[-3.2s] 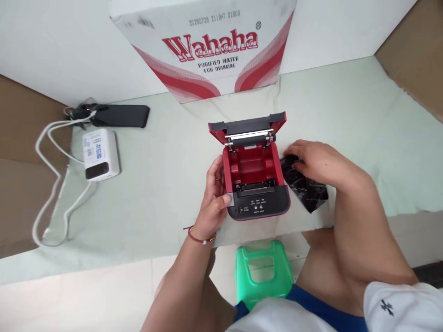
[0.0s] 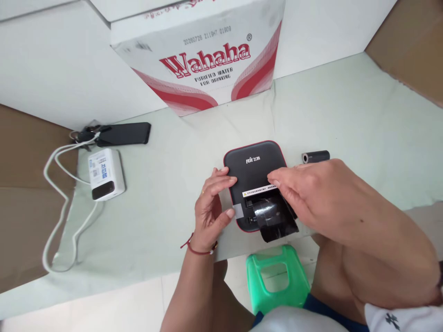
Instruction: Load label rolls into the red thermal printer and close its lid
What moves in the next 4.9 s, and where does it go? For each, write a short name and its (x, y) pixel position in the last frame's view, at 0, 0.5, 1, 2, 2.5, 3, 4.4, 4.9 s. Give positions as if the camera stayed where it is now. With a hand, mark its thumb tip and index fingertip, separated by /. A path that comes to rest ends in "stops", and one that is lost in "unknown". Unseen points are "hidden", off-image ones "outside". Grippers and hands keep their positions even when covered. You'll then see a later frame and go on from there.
thick black label roll: (270, 214) (268, 215) (257, 178) (256, 184) (295, 168) stops
thin black label roll: (316, 158) (316, 158) (316, 158) (316, 158) (317, 159) (318, 161) (251, 178) (254, 176)
left hand: (234, 212)/(231, 183) (241, 210)/(217, 161) (241, 205)/(218, 162) (240, 208)/(224, 164) (239, 206)/(224, 163) (238, 203)/(224, 162) (237, 202)/(225, 161) (234, 198)/(223, 158)
right hand: (284, 181)/(279, 192) (293, 218)/(284, 237) (270, 199)/(265, 203) (267, 181)/(255, 180) (302, 163)/(291, 162) (318, 164)/(309, 163) (260, 173)/(250, 176) (272, 194)/(252, 198)

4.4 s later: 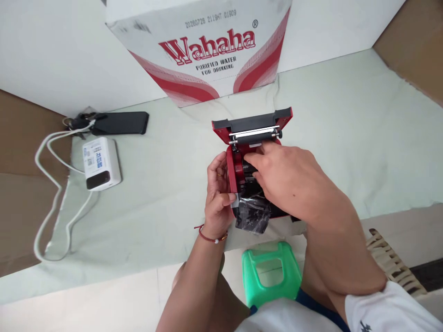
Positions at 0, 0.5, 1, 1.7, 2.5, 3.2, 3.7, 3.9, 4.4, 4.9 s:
thin black label roll: (252, 172) (255, 171) (256, 170) (256, 173) (259, 180) (261, 186) (267, 210) (266, 210) (259, 190) hidden
left hand: (237, 196)/(225, 154) (234, 192)/(224, 151) (219, 172)/(208, 131) (207, 169)/(205, 128) (240, 182)/(226, 150) (240, 186)/(219, 139) (241, 204)/(224, 140) (242, 203)/(216, 139) (240, 204)/(221, 147) (237, 202)/(227, 150)
right hand: (261, 168)/(250, 171) (273, 190)/(252, 193) (314, 224)/(287, 232) (289, 206)/(279, 223) unknown

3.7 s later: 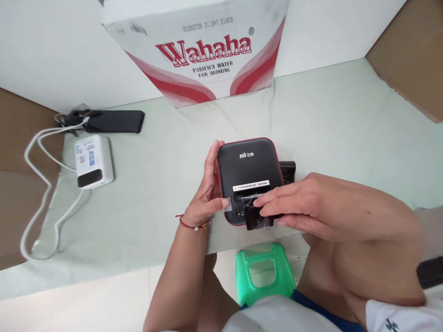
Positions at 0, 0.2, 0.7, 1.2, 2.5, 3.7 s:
thick black label roll: (287, 170) (287, 170) (287, 170) (287, 170) (307, 219) (249, 177)
thin black label roll: (258, 212) (257, 212) (250, 193) hidden (317, 143) (317, 143)
left hand: (232, 207)/(218, 143) (233, 206)/(210, 142) (231, 206)/(214, 150) (228, 204)/(220, 152) (228, 201)/(221, 152) (231, 203)/(216, 149)
right hand: (277, 216)/(257, 222) (285, 220)/(261, 223) (273, 209)/(249, 209) unknown

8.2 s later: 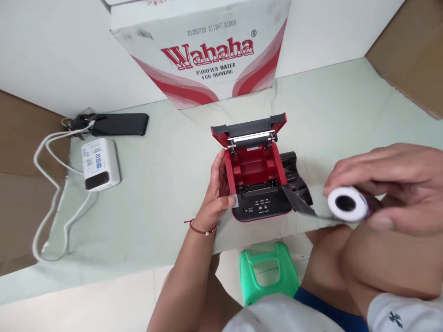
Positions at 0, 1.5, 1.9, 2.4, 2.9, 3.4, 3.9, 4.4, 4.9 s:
thin black label roll: (353, 204) (255, 175) (263, 211) (261, 199) (260, 185) (264, 211) (263, 206) (252, 175) (259, 180)
left hand: (236, 202)/(226, 151) (191, 176)/(203, 136) (223, 175)/(235, 179) (236, 185)/(207, 136) (238, 186)/(223, 142) (239, 208)/(228, 143) (239, 203)/(217, 148) (240, 202)/(225, 149) (240, 201)/(224, 148)
right hand: (329, 177)/(324, 167) (291, 214)/(271, 223) (292, 218)/(273, 224) (289, 181)/(270, 179) (286, 183)/(278, 199) (284, 214)/(276, 226) (284, 217)/(276, 228) (262, 164)/(255, 173) (268, 167)/(258, 176)

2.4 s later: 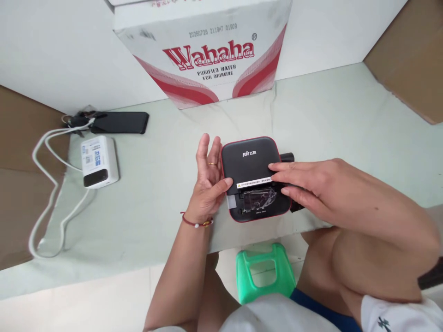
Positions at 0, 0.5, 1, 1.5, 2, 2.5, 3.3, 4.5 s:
thin black label roll: (258, 198) (257, 185) (261, 211) (260, 206) (249, 175) (257, 180) (248, 170) (253, 172)
left hand: (233, 184)/(206, 135) (235, 185)/(221, 142) (236, 207)/(226, 143) (236, 202)/(215, 147) (237, 201)/(224, 148) (237, 200)/(223, 148) (234, 198)/(225, 148) (236, 201)/(224, 149)
right hand: (286, 181)/(267, 179) (282, 183)/(274, 199) (280, 213)/(272, 226) (279, 216)/(272, 227) (259, 164)/(253, 173) (265, 167)/(256, 176) (263, 160)/(257, 163) (266, 168)/(258, 172)

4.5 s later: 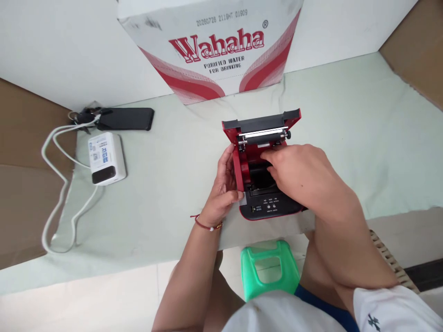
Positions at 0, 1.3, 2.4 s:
thick black label roll: (300, 158) (300, 158) (312, 203)
thin black label roll: (262, 170) (328, 126) (320, 151)
right hand: (276, 165)/(266, 169) (337, 119)/(337, 133) (321, 200)/(291, 190)

